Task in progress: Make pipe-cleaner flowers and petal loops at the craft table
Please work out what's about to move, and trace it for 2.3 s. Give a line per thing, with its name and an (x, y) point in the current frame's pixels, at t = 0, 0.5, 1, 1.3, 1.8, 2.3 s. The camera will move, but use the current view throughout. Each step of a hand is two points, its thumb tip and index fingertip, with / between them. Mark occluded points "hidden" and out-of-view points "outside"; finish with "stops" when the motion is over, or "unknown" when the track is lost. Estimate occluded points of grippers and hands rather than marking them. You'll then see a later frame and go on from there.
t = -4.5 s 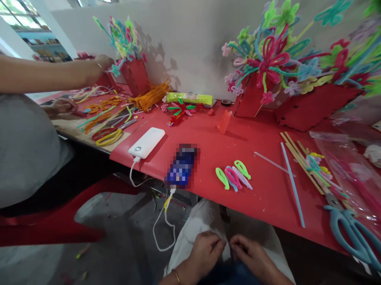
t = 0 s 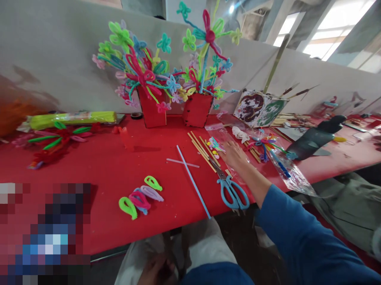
long light blue stick: (193, 180) (199, 169) (205, 166) (193, 175) stops
short pale pink stick: (183, 163) (186, 159) (196, 155) (193, 154) (200, 155) (198, 154)
right hand: (220, 150)/(221, 144) (196, 165)/(191, 161) (201, 155)/(198, 149) (191, 158)/(192, 156) (196, 167)/(196, 161) (168, 190)/(166, 184)

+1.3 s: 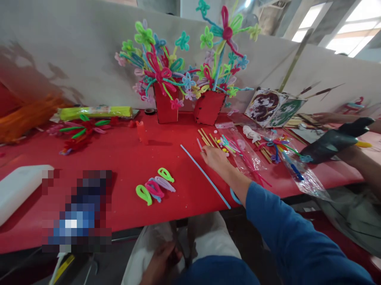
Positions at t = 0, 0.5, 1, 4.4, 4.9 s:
pack of yellow pipe cleaners: (96, 112) (96, 112) (96, 112) (64, 73) (136, 141)
left hand: (176, 239)/(175, 252) (176, 241)/(177, 253) (176, 243)/(177, 254) (91, 86)/(100, 81) (186, 254)/(210, 228)
right hand: (201, 153)/(201, 152) (206, 162)/(206, 156) (180, 181)/(178, 176) unknown

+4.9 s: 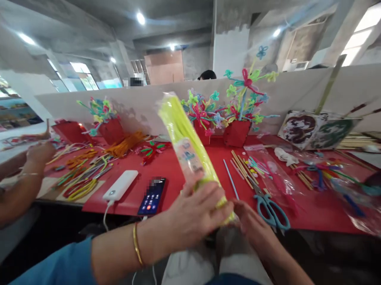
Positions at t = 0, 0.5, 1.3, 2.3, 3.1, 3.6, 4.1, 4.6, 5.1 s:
pack of yellow pipe cleaners: (193, 158) (262, 257) outside (271, 275) outside outside outside outside outside
left hand: (217, 211)/(229, 204) (232, 273)/(246, 255) (235, 222)/(235, 225) (218, 282)/(215, 265) (227, 280)/(226, 284) (207, 255)/(207, 266) outside/(204, 268) (192, 260)/(190, 267) (203, 276)/(212, 262)
right hand: (240, 217)/(226, 211) (271, 270)/(257, 241) (252, 241)/(247, 222) (357, 269)/(359, 263) outside outside outside outside outside/(232, 281)

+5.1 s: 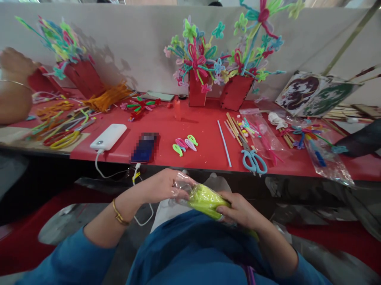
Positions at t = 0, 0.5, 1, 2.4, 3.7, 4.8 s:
pack of yellow pipe cleaners: (219, 207) (219, 212) (212, 214) (208, 189) (206, 182) (194, 197)
left hand: (190, 195)/(198, 188) (196, 199)/(196, 191) (191, 203)/(186, 204) (167, 167)/(165, 164) (155, 168)/(152, 162) (153, 163)/(180, 152)
right hand: (216, 208)/(212, 202) (211, 206)/(212, 205) (206, 211)/(209, 213) (258, 209)/(248, 196) (321, 182)/(323, 185) (213, 225)/(202, 206)

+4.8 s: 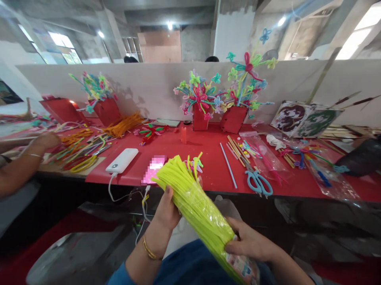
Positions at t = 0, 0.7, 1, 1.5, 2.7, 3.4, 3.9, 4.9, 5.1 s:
pack of yellow pipe cleaners: (205, 218) (213, 214) (218, 206) (229, 185) (294, 142) (272, 151) (277, 152) stops
single yellow pipe cleaner: hidden hidden hidden hidden hidden hidden hidden (255, 133) (247, 127)
left hand: (171, 184)/(192, 174) (186, 163)/(180, 150) (192, 158)/(186, 146) unknown
right hand: (226, 249)/(213, 229) (234, 243)/(223, 229) (234, 234)/(228, 226) (240, 216)/(235, 205) (316, 168)/(317, 153) (282, 160)/(287, 151) stops

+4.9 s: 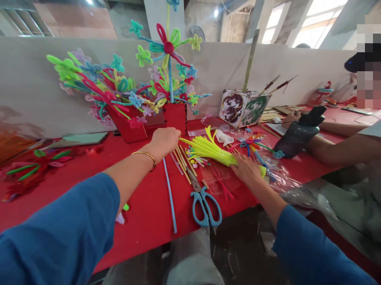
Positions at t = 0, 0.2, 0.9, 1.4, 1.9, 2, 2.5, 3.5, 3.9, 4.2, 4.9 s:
pack of yellow pipe cleaners: (225, 157) (226, 158) (232, 167) stops
single yellow pipe cleaner: (193, 144) (182, 137) (193, 218) (150, 262) outside outside outside outside outside outside outside
single yellow pipe cleaner: hidden hidden (206, 234) (207, 200) (205, 192) stops
left hand: (179, 137)/(178, 139) (158, 129)/(159, 130) (138, 179)/(145, 172) (111, 216)/(115, 208) (104, 248)/(111, 238) (92, 266)/(107, 251) outside outside outside outside outside
right hand: (233, 164)/(233, 153) (232, 165)/(233, 154) (177, 182)/(175, 164) (187, 172)/(183, 172) (128, 250)/(127, 251) (133, 257)/(129, 262) outside outside outside outside outside

